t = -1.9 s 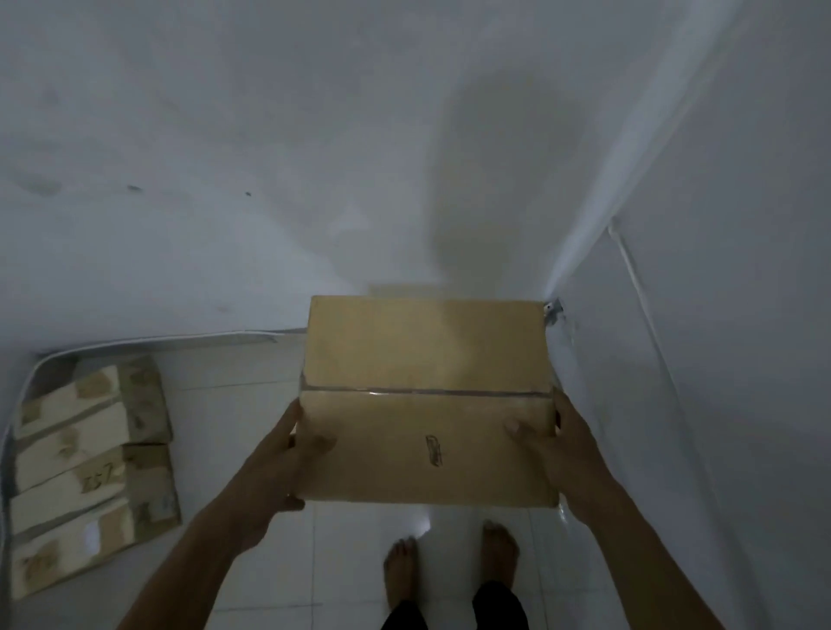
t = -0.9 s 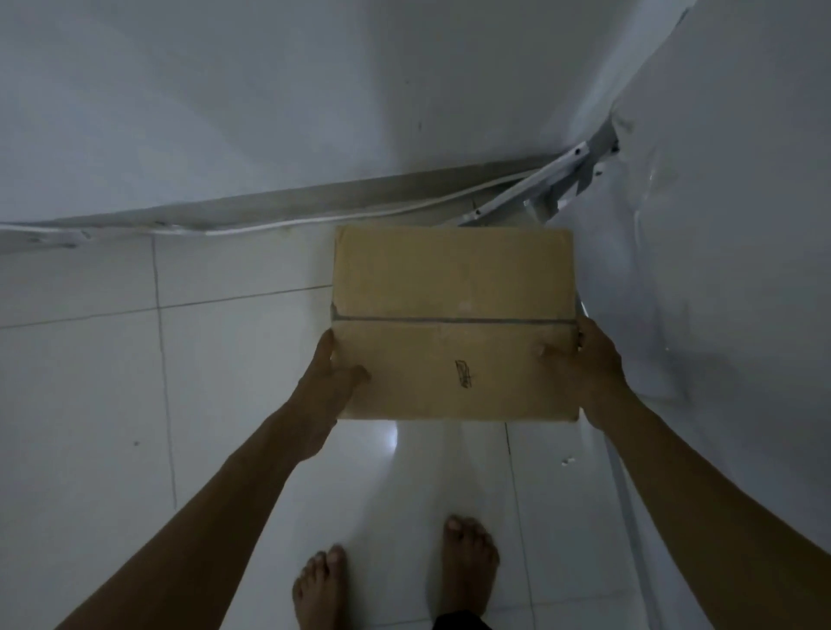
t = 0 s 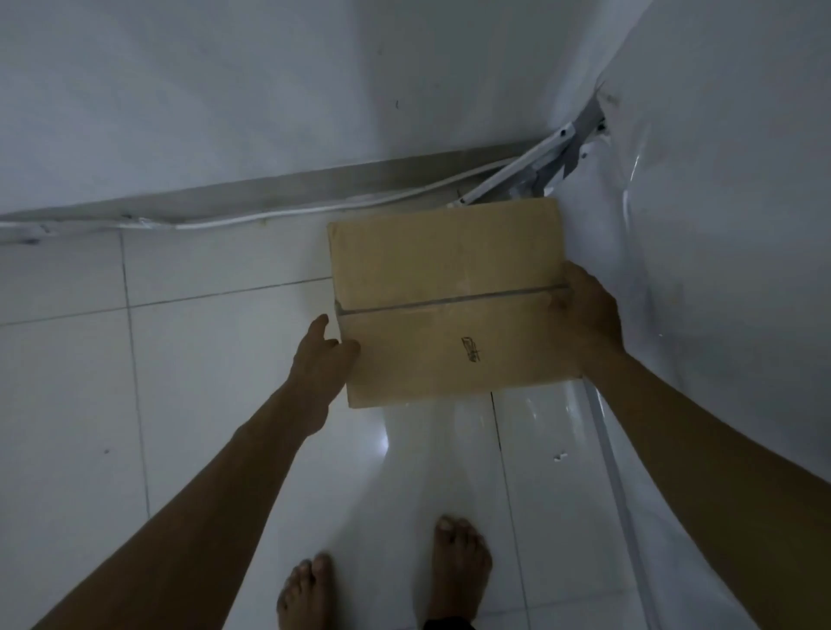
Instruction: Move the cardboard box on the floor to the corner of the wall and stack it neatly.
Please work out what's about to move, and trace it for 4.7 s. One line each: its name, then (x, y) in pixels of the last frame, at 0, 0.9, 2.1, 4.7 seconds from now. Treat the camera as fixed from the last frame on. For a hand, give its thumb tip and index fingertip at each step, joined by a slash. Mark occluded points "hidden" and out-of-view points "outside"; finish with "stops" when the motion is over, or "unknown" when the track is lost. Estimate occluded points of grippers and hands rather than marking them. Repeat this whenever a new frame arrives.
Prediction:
plain brown cardboard box: (453, 301) (433, 296) stops

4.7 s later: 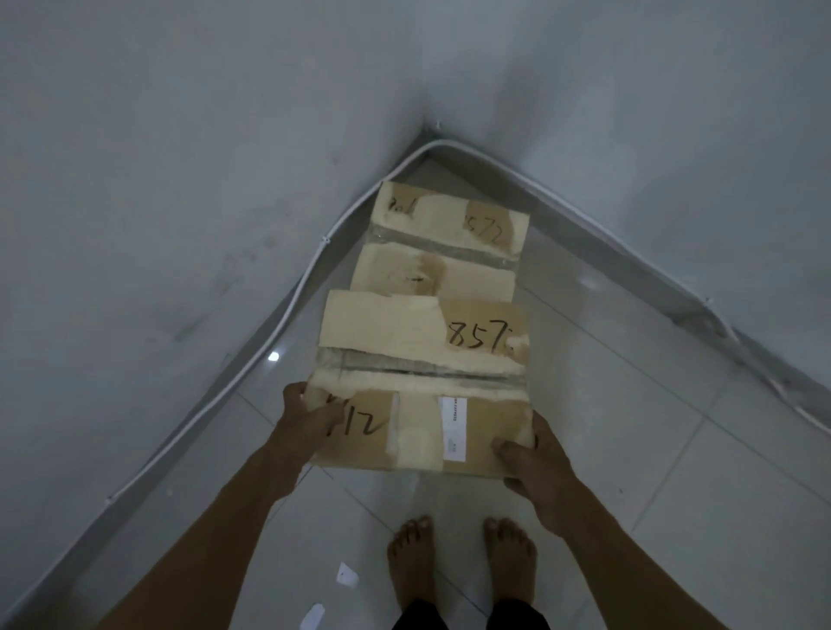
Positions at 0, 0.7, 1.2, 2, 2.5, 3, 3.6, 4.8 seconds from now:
taped cardboard box marked 857: (422, 381) outside hidden hidden hidden outside outside outside

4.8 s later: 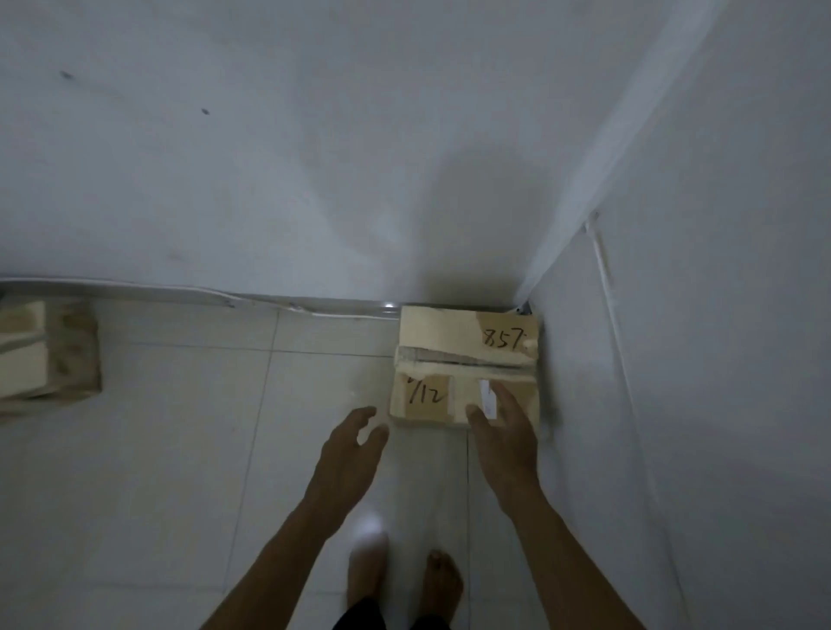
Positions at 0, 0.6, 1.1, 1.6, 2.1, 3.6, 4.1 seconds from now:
taped cardboard box marked 572: (45, 353) (45, 353) (45, 353) (45, 353) (45, 353) (36, 388) outside
left hand: (382, 422)/(376, 402) outside unknown
right hand: (471, 407)/(491, 378) outside unknown

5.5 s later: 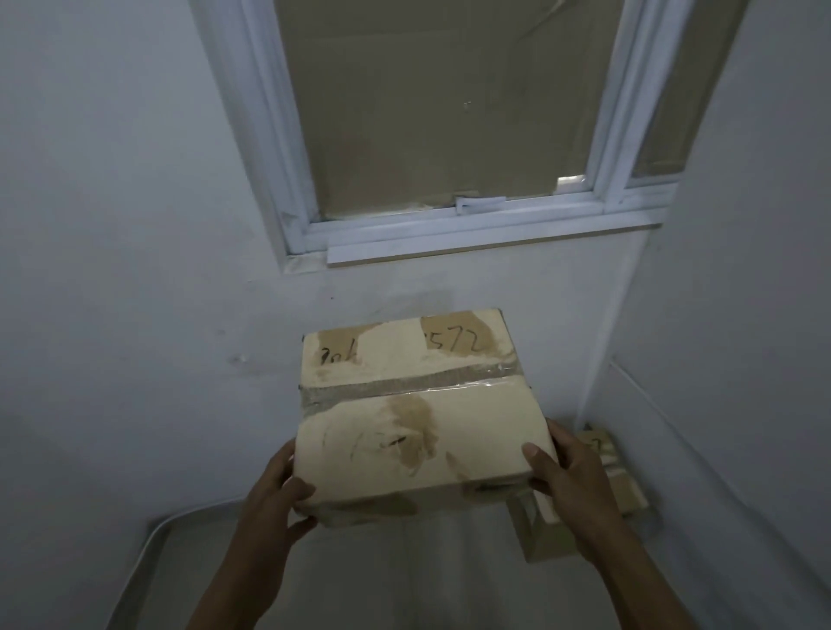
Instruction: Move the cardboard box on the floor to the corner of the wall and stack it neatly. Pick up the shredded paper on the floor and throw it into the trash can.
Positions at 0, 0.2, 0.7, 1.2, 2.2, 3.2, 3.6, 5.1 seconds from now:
taped cardboard box marked 572: (415, 413) (460, 383) (557, 348) (615, 360) (595, 443) (598, 452) (598, 452) hidden
left hand: (304, 488)/(311, 437) (360, 447)/(368, 402) (482, 377)/(478, 350) (567, 373)/(564, 364) (563, 463)/(566, 455) (494, 511)/(477, 501) outside outside
right hand: (526, 447)/(524, 416) (566, 419)/(566, 391) (652, 380)/(650, 357) (694, 393)/(688, 377) (652, 465)/(650, 459) (538, 491)/(531, 474) (425, 612)/(411, 590) outside

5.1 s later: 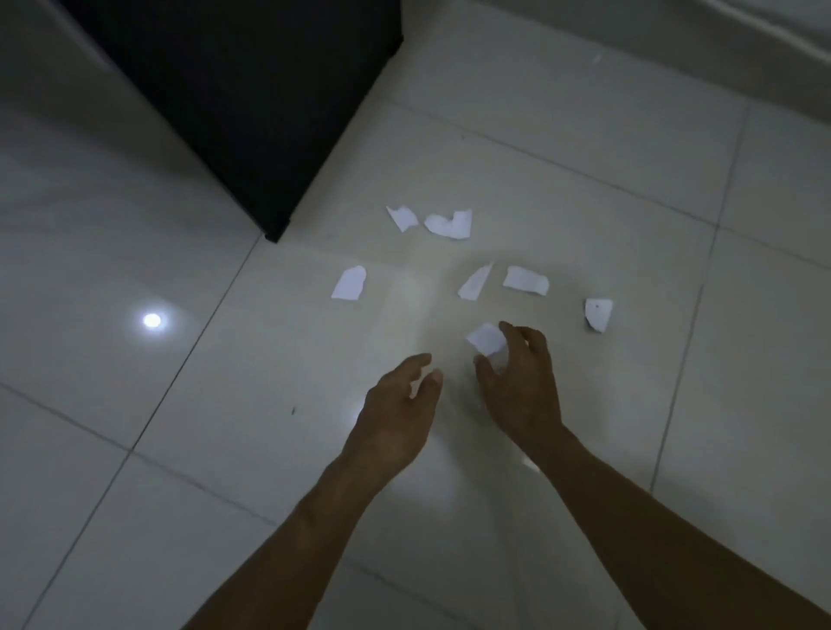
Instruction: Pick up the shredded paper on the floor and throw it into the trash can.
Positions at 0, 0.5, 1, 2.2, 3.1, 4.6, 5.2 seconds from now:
squarish white paper scrap: (487, 340) (487, 356) (427, 366) (376, 326) (409, 357) (436, 308) (408, 335)
notched white paper scrap: (449, 226) (449, 226) (449, 226) (430, 253) (396, 340) (401, 324) (363, 364)
narrow pointed white paper scrap: (475, 282) (475, 282) (475, 282) (475, 282) (475, 282) (459, 274) (421, 331)
left hand: (438, 365)/(434, 345) (428, 343)/(433, 341) (416, 356)/(440, 347) (369, 319)/(376, 304) (400, 348)/(408, 350) (392, 316)/(407, 321) (350, 350)/(373, 358)
right hand: (477, 354)/(502, 323) (471, 357)/(475, 362) (409, 367)/(418, 366) (454, 279)/(444, 269) (411, 344)/(416, 353) (452, 282)/(457, 293) (411, 349)/(420, 325)

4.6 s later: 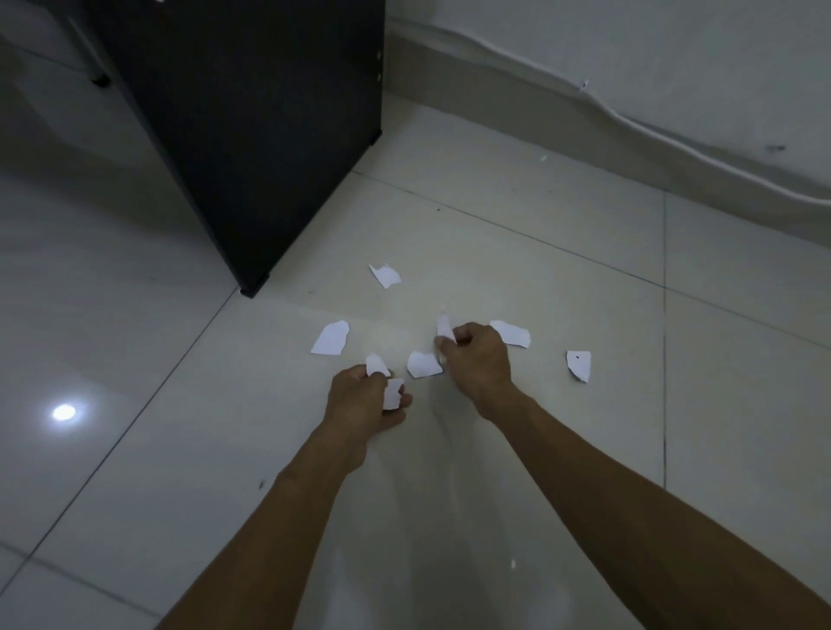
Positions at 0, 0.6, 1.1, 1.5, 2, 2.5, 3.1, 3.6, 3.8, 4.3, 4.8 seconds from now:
squarish white paper scrap: (423, 365) (398, 390) (394, 424) (383, 438) (380, 446) outside hidden hidden hidden hidden hidden
notched white paper scrap: (386, 383) (346, 430) (388, 441) (373, 441) (376, 453) outside hidden hidden hidden hidden hidden
narrow pointed white paper scrap: (444, 331) (409, 393) (412, 428) (428, 447) (414, 451) outside hidden hidden hidden hidden hidden
left hand: (378, 373)/(394, 378) (336, 408)/(361, 417) (372, 406)/(406, 420) (390, 429)/(389, 428) (393, 417)/(401, 426) outside unknown
right hand: (439, 337)/(445, 349) (403, 405)/(412, 379) (412, 429)/(411, 426) (414, 449)/(442, 441) (409, 433)/(427, 449) outside unknown

